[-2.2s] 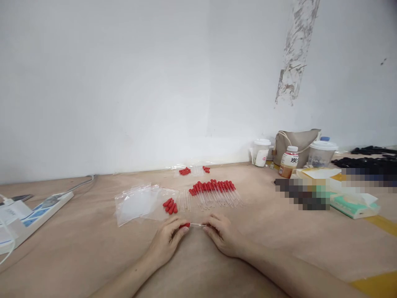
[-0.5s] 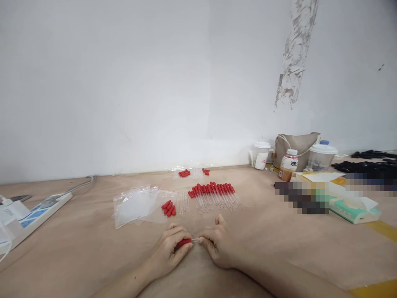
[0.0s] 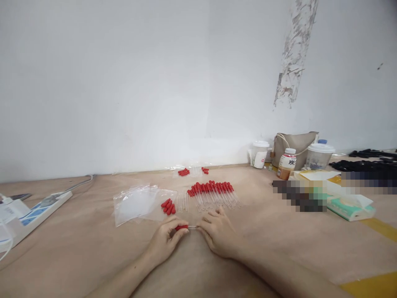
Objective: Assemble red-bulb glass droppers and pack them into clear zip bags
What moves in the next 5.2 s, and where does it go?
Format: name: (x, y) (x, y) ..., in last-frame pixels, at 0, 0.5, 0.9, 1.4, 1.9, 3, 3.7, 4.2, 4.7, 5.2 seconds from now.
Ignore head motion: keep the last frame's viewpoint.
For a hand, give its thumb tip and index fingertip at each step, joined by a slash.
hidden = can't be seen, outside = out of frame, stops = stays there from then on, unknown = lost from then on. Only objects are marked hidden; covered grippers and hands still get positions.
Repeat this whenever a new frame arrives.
red rubber bulb: (182, 228) (211, 185) hidden hidden hidden hidden hidden hidden hidden hidden
clear glass dropper tube: (195, 227) (216, 194) hidden hidden hidden hidden hidden hidden hidden hidden
red rubber bulb: hidden hidden hidden hidden (164, 205) (193, 235) (191, 230) (191, 239) (187, 243) (187, 227)
clear glass dropper tube: hidden hidden hidden hidden (185, 203) (208, 218) (203, 229) (202, 235) (200, 239) (203, 228)
left hand: (188, 229)/(191, 229) (167, 215)/(170, 209) (170, 219)/(170, 210) (169, 216)/(168, 208) (169, 203)/(165, 205) (193, 236)/(196, 236) (191, 232)/(195, 233) (194, 238)/(199, 243) (194, 243)/(195, 247) (185, 230)/(190, 221)
right hand: (201, 229)/(200, 233) (215, 193)/(218, 201) (206, 194)/(210, 200) (191, 201)/(193, 205) (187, 202)/(190, 201) (213, 221)/(210, 225) (211, 230)/(205, 233) (207, 233)/(202, 236) (204, 237)/(205, 245) (209, 226)/(209, 231)

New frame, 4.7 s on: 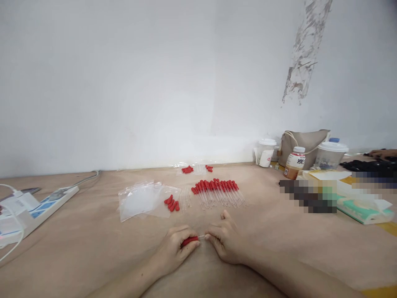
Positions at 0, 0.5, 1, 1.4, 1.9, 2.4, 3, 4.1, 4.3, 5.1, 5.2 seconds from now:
red rubber bulb: (191, 240) (191, 225) (212, 185) hidden hidden hidden hidden hidden hidden hidden hidden
clear glass dropper tube: (204, 237) (207, 225) (216, 194) hidden hidden hidden hidden hidden hidden hidden hidden
red rubber bulb: hidden hidden hidden hidden (172, 207) (180, 211) (188, 230) (192, 231) (193, 234) (189, 232) (190, 233)
clear glass dropper tube: hidden hidden hidden hidden hidden (194, 198) (215, 223) (204, 229) (204, 230) stops
left hand: (198, 241)/(200, 245) (189, 227)/(194, 218) (171, 215)/(172, 205) (172, 216)/(173, 205) (171, 209)/(170, 207) (174, 215)/(177, 213) (189, 231)/(191, 227) (193, 230)/(197, 236) (195, 233)/(198, 239) stops
right hand: (209, 235)/(209, 243) (213, 225)/(213, 229) (216, 191)/(216, 197) (212, 193)/(216, 201) (190, 198)/(193, 200) (196, 196)/(198, 200) (222, 227)/(223, 220) (208, 228)/(211, 230) (207, 229)/(211, 231) (206, 227)/(209, 234) (205, 228)/(209, 237)

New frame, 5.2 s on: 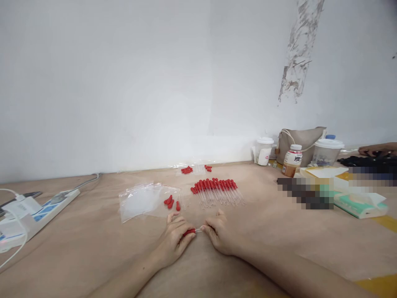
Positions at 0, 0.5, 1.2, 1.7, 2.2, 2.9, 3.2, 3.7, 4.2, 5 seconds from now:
red rubber bulb: (189, 232) (189, 226) (222, 184) hidden hidden hidden hidden hidden hidden hidden
clear glass dropper tube: (201, 229) (203, 226) (227, 193) hidden hidden hidden hidden hidden hidden hidden
red rubber bulb: hidden hidden hidden hidden (164, 198) (175, 205) (173, 205) (191, 227) (192, 221) (195, 230)
clear glass dropper tube: hidden hidden hidden hidden hidden (209, 217) (209, 220) (209, 223) (209, 217) (206, 226)
left hand: (194, 232)/(196, 235) (189, 229)/(194, 219) (174, 217)/(176, 208) (170, 210)/(171, 205) (171, 196)/(169, 199) (181, 210)/(178, 207) (177, 206)/(177, 206) (191, 232)/(194, 224) (192, 222)/(194, 225) (197, 229)/(201, 235)
right hand: (204, 226)/(209, 236) (208, 226)/(210, 228) (224, 186)/(227, 192) (212, 194)/(212, 197) unknown

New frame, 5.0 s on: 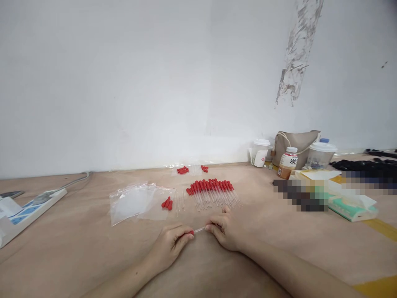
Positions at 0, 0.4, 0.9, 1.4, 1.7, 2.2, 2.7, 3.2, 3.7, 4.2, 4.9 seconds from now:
red rubber bulb: (189, 233) (187, 236) (184, 225) (222, 180) (223, 185) hidden hidden hidden hidden hidden hidden
clear glass dropper tube: (202, 229) (201, 233) (200, 227) (228, 191) (228, 194) hidden hidden hidden hidden hidden hidden
red rubber bulb: hidden hidden hidden hidden hidden (166, 203) (166, 204) (168, 201) (172, 198) (181, 207) (186, 221)
clear glass dropper tube: hidden hidden hidden hidden hidden hidden hidden (212, 207) (213, 206) (211, 206) (202, 219)
left hand: (192, 233)/(196, 238) (193, 237)/(194, 241) (184, 226)/(190, 219) (169, 216)/(171, 205) (168, 216)/(170, 207) (169, 205)/(171, 197) (173, 207)/(177, 200) (176, 207)/(175, 200) (172, 199)/(173, 201) (178, 209)/(182, 201) (192, 223)/(190, 224)
right hand: (208, 225)/(208, 232) (206, 230)/(211, 241) (207, 227)/(208, 233) (229, 188)/(230, 195) (225, 190)/(228, 194) (198, 196)/(197, 199) unknown

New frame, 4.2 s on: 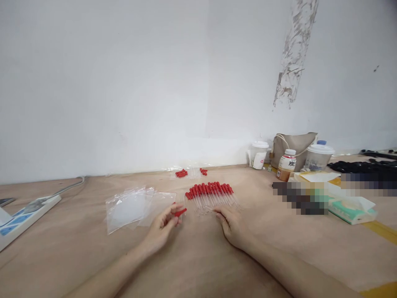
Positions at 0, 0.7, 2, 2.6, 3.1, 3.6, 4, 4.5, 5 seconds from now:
red rubber bulb: (181, 213) (186, 228) (187, 242) (224, 183) (228, 188) hidden hidden hidden hidden
clear glass dropper tube: (211, 212) (202, 226) (200, 239) (230, 195) (233, 198) hidden hidden hidden hidden
red rubber bulb: hidden (171, 207) (171, 207) (171, 207) (171, 207) (167, 205) (169, 206) (179, 226) (181, 232)
clear glass dropper tube: hidden hidden hidden hidden hidden hidden (181, 207) (206, 217) (196, 233)
left hand: (178, 216)/(181, 207) (192, 230)/(190, 231) (194, 242)/(195, 245) (162, 219)/(162, 209) (164, 221)/(166, 212) (172, 204)/(173, 207) (170, 205)/(172, 207) (180, 225)/(184, 227) (186, 232)/(189, 236)
right hand: (219, 215)/(213, 213) (210, 229)/(205, 231) (205, 237)/(206, 245) (231, 193)/(232, 200) (229, 193)/(231, 198) (189, 202)/(190, 200) (185, 203)/(186, 197) (213, 220)/(208, 221) (204, 234)/(199, 238)

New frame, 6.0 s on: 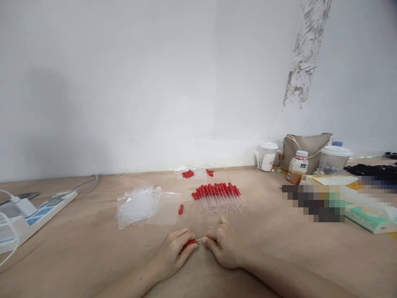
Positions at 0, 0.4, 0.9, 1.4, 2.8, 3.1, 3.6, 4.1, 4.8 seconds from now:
red rubber bulb: (190, 243) (189, 232) (190, 196) stops
clear glass dropper tube: (202, 240) (204, 235) (193, 206) hidden (191, 208) stops
red rubber bulb: (181, 209) (181, 209) (181, 209) (181, 206) (189, 230) (189, 231) (188, 236) (187, 231) (190, 236)
clear glass dropper tube: hidden hidden hidden (187, 210) (204, 226) (204, 230) (203, 235) (204, 228) (201, 232)
left hand: (196, 242)/(198, 248) (190, 234)/(194, 229) (177, 212)/(174, 217) (181, 209)/(181, 205) (190, 231)/(194, 236) (191, 232)/(193, 238) (193, 237)/(194, 243) (190, 233)/(193, 236) (192, 235)/(195, 241)
right hand: (206, 239)/(210, 251) (210, 235)/(211, 242) (194, 203)/(197, 210) (191, 204)/(194, 208) (216, 229)/(207, 229) (213, 232)/(204, 231) (212, 233)/(206, 237) (213, 228)/(207, 231) (211, 229)/(209, 235)

